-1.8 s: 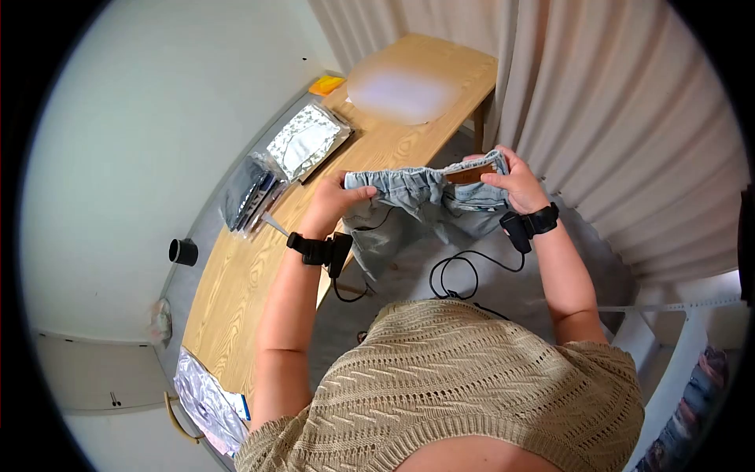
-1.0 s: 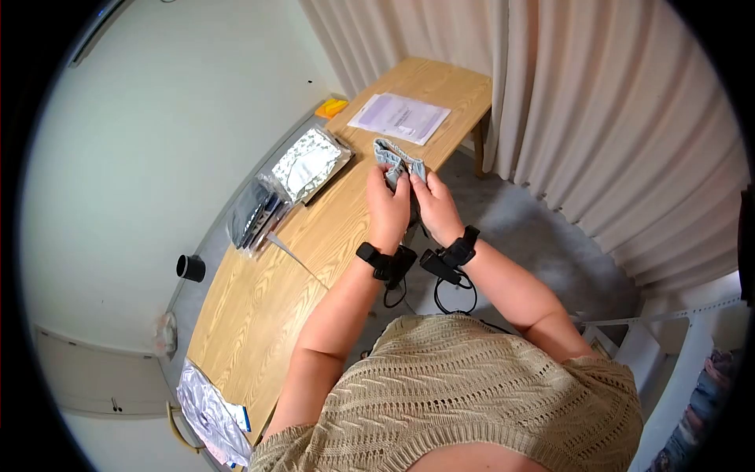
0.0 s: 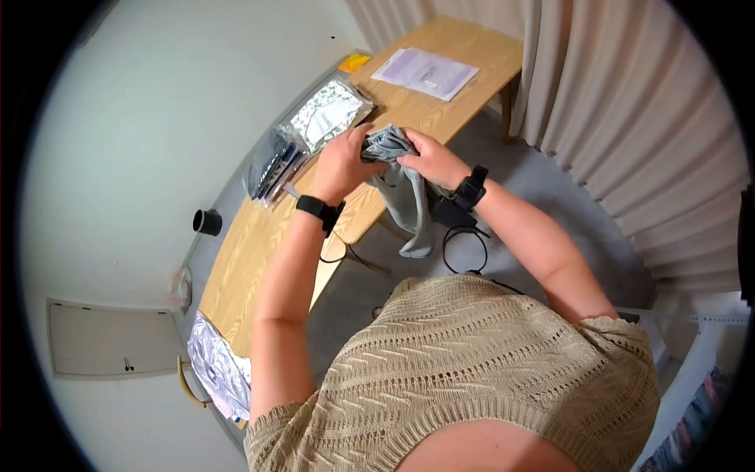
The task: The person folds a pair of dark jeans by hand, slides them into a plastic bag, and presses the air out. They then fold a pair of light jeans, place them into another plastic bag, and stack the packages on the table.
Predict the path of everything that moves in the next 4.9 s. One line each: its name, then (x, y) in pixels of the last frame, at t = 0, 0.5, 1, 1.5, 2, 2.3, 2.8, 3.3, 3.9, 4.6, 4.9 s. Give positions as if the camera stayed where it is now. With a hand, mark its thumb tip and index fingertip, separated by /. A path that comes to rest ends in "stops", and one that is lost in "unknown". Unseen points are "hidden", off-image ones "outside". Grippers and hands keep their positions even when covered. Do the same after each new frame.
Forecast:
light blue jeans: (396, 177) (367, 181) (289, 221) (255, 271) (265, 280) (268, 278) (268, 274) (268, 272) (270, 277) stops
left hand: (381, 158)/(372, 121) (336, 155)/(319, 129) (213, 222)/(201, 213) (205, 311)/(202, 309) (252, 311)/(243, 304) (279, 300)/(266, 285) (276, 288)/(274, 281) (272, 281)/(269, 279) (281, 304)/(278, 292) (290, 306)/(288, 298) (281, 301)/(281, 299)
right hand: (400, 157)/(387, 134) (413, 182)/(412, 164) (400, 207)/(396, 200) (312, 192)/(312, 187) (307, 229)/(313, 220) (310, 234)/(316, 231) (298, 230)/(315, 237) (312, 228)/(320, 233) (315, 229)/(322, 235) (316, 257)/(303, 257) (323, 246)/(312, 246)

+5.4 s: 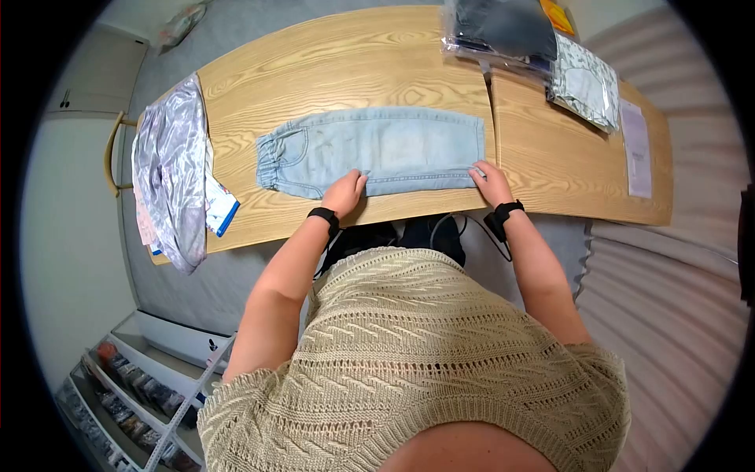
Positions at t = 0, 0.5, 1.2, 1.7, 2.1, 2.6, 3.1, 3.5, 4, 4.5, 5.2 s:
light blue jeans: (373, 149) (375, 151) (377, 155) (377, 154) (377, 154) (379, 154) (367, 154) (337, 156) (325, 161) (332, 160) (411, 148)
left hand: (367, 178)/(356, 181) (366, 175)/(353, 175) (308, 182)/(303, 181) (306, 178)/(304, 175) (348, 181)/(360, 163) (372, 185)/(386, 170) (409, 167)/(412, 159) (374, 160)/(371, 156) (276, 171)/(276, 167) (280, 167)/(266, 167) (371, 152)/(356, 157)
right hand: (470, 170)/(473, 164) (469, 168)/(478, 163) (475, 163)/(484, 160) (480, 170)/(485, 164) (476, 164)/(482, 157) (478, 166)/(493, 165) (436, 153)/(443, 140) (383, 171)/(377, 161) (404, 159)/(401, 161) (407, 157)/(404, 158) (449, 150)/(456, 126)

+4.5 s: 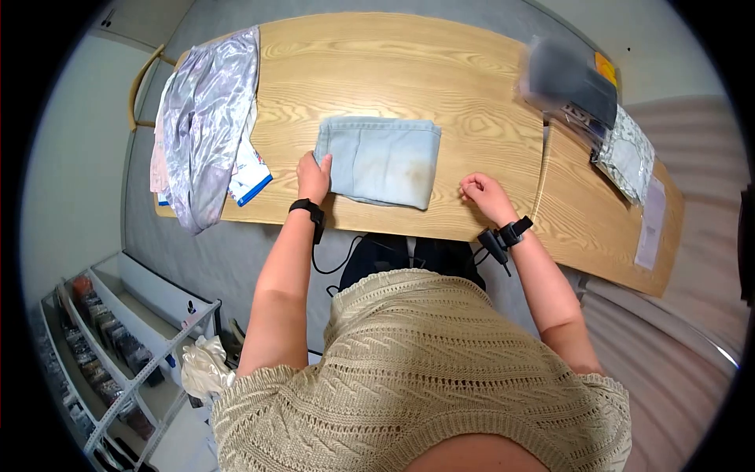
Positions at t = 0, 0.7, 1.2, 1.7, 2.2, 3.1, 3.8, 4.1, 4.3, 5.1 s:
light blue jeans: (379, 160) (459, 171) (447, 161) (466, 166) (466, 166) (466, 166) (468, 165) (483, 165) (531, 189) (539, 190)
clear plastic bag: hidden hidden hidden (652, 228) (664, 236) (512, 215) (348, 131) (350, 128) (370, 129) (375, 112)
left hand: (329, 153)/(312, 148) (429, 167)/(412, 166) (414, 160)/(393, 160) (444, 178)/(419, 170) (554, 175)/(563, 154) (454, 167)/(469, 141) (318, 169)/(308, 148) (321, 169)/(313, 148) (330, 164)/(323, 141) (391, 189)/(389, 164)
right hand: (465, 184)/(461, 183) (500, 186)/(511, 165) (635, 253)/(638, 248) (631, 248)/(630, 247) (649, 240)/(648, 242) (568, 192)/(550, 193) (487, 175)/(473, 176) (503, 176)/(496, 167) (543, 195)/(547, 183) (552, 221)/(558, 198)

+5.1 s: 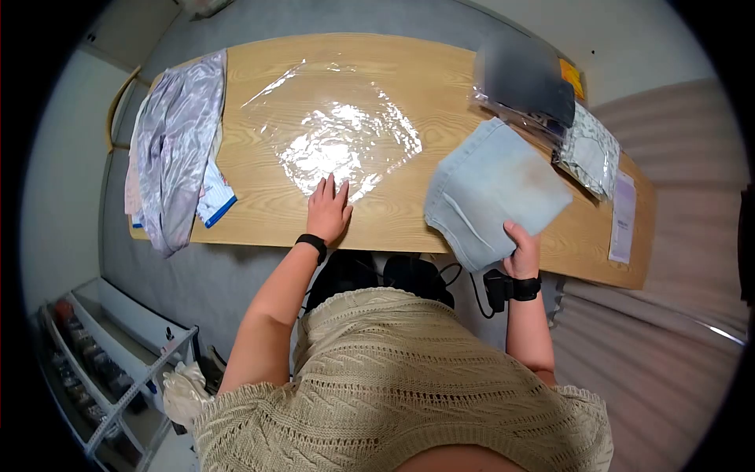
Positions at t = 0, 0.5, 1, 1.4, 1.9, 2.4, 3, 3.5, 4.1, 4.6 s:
light blue jeans: (493, 192) (394, 207) (387, 193) (379, 181) (363, 160) (361, 158) (350, 144) (354, 142) (329, 136) (305, 139)
clear plastic bag: (330, 130) (327, 126) (335, 120) (329, 119) (322, 122) (327, 131) (323, 129) (326, 127) (325, 136) (313, 139)
left hand: (349, 205)/(345, 180) (335, 192)/(339, 163) (336, 195)/(344, 168) (341, 195)/(351, 172) (337, 206)/(348, 183) (325, 209)/(317, 203) (343, 198)/(338, 210) (350, 195)/(346, 205) (356, 210)/(349, 221) (346, 215)/(337, 226)
right hand: (508, 221)/(513, 197) (422, 199)/(411, 180) (408, 177)/(396, 163) (398, 174)/(395, 156) (381, 152)/(381, 138) (378, 167)/(375, 158) (361, 159)/(367, 144) (365, 161)/(356, 163) (325, 168)/(321, 170) (318, 160)/(316, 155)

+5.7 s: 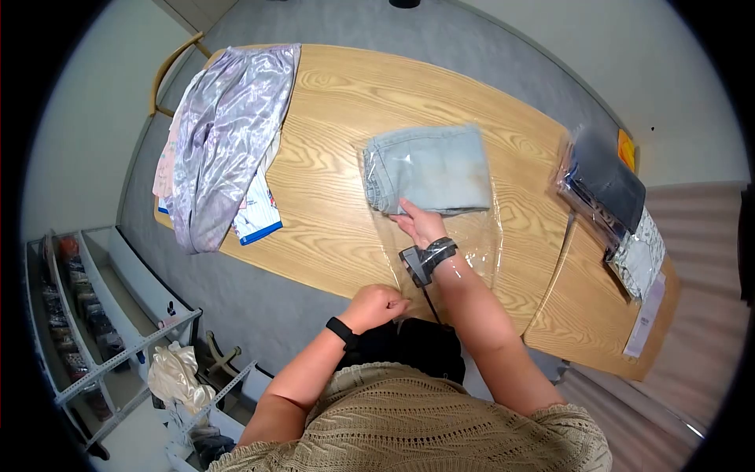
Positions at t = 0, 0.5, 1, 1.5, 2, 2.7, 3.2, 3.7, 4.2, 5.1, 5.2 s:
light blue jeans: (427, 170) (425, 174) (425, 169) (422, 166) (424, 170) (432, 202) (432, 202) (432, 202) (428, 225) stops
clear plastic bag: (433, 210) (433, 211) (435, 208) (430, 203) (429, 209) (432, 221) (432, 242) (429, 241) (429, 228) stops
left hand: (407, 300)/(393, 304) (409, 308)/(395, 309) (420, 303)/(403, 305) (417, 300)/(404, 304) (403, 301)/(387, 305) (375, 220)/(371, 232) (350, 252)/(374, 235) (368, 254)/(375, 242) (357, 232)/(361, 250) stops
right hand: (403, 196)/(401, 198) (459, 200)/(461, 199) (440, 188)/(449, 168) (373, 192)/(373, 165) (376, 200)/(386, 170) (492, 218)/(493, 224) (501, 263)/(486, 245) (487, 261)/(474, 247) (489, 256)/(481, 265) (497, 261)/(490, 267) (493, 263)/(489, 271)

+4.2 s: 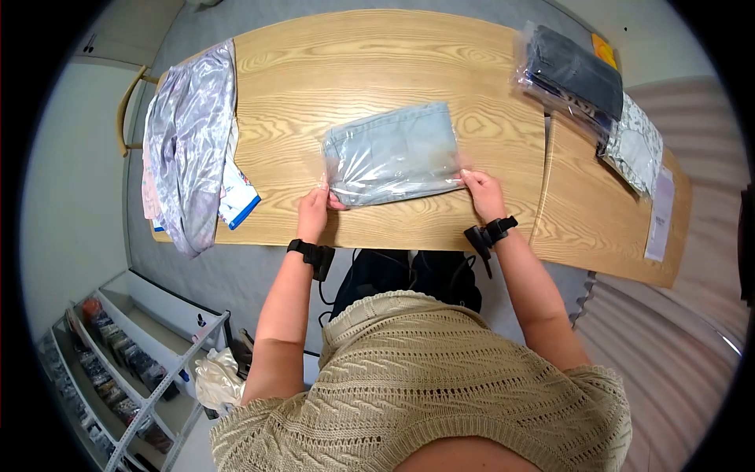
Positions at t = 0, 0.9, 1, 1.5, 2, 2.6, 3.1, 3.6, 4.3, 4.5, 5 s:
light blue jeans: (392, 155) (393, 157) (393, 157) (386, 159) (385, 154) (383, 150) (386, 149) (378, 145) (387, 145) (387, 145) (398, 158)
clear plastic bag: (392, 156) (393, 157) (393, 156) (389, 159) (385, 153) (382, 149) (387, 148) (378, 144) (387, 144) (388, 145) (398, 159)
left hand: (324, 181)/(334, 196) (329, 185)/(339, 200) (328, 186)/(338, 200) (328, 189)/(339, 202) (383, 170)/(383, 139) (384, 170)/(381, 139) (373, 168)/(374, 139) (367, 172)/(364, 141) (365, 166)/(362, 139) (363, 189)/(359, 169) (341, 202)/(353, 177)
right hand: (462, 169)/(457, 180) (473, 173)/(469, 181) (469, 176)/(469, 185) (404, 167)/(405, 144) (392, 162)/(389, 134) (389, 159)/(387, 134) (387, 168)/(384, 141) (384, 161)/(377, 132) (449, 146)/(444, 131) (449, 149)/(449, 134) (460, 169)/(477, 133)

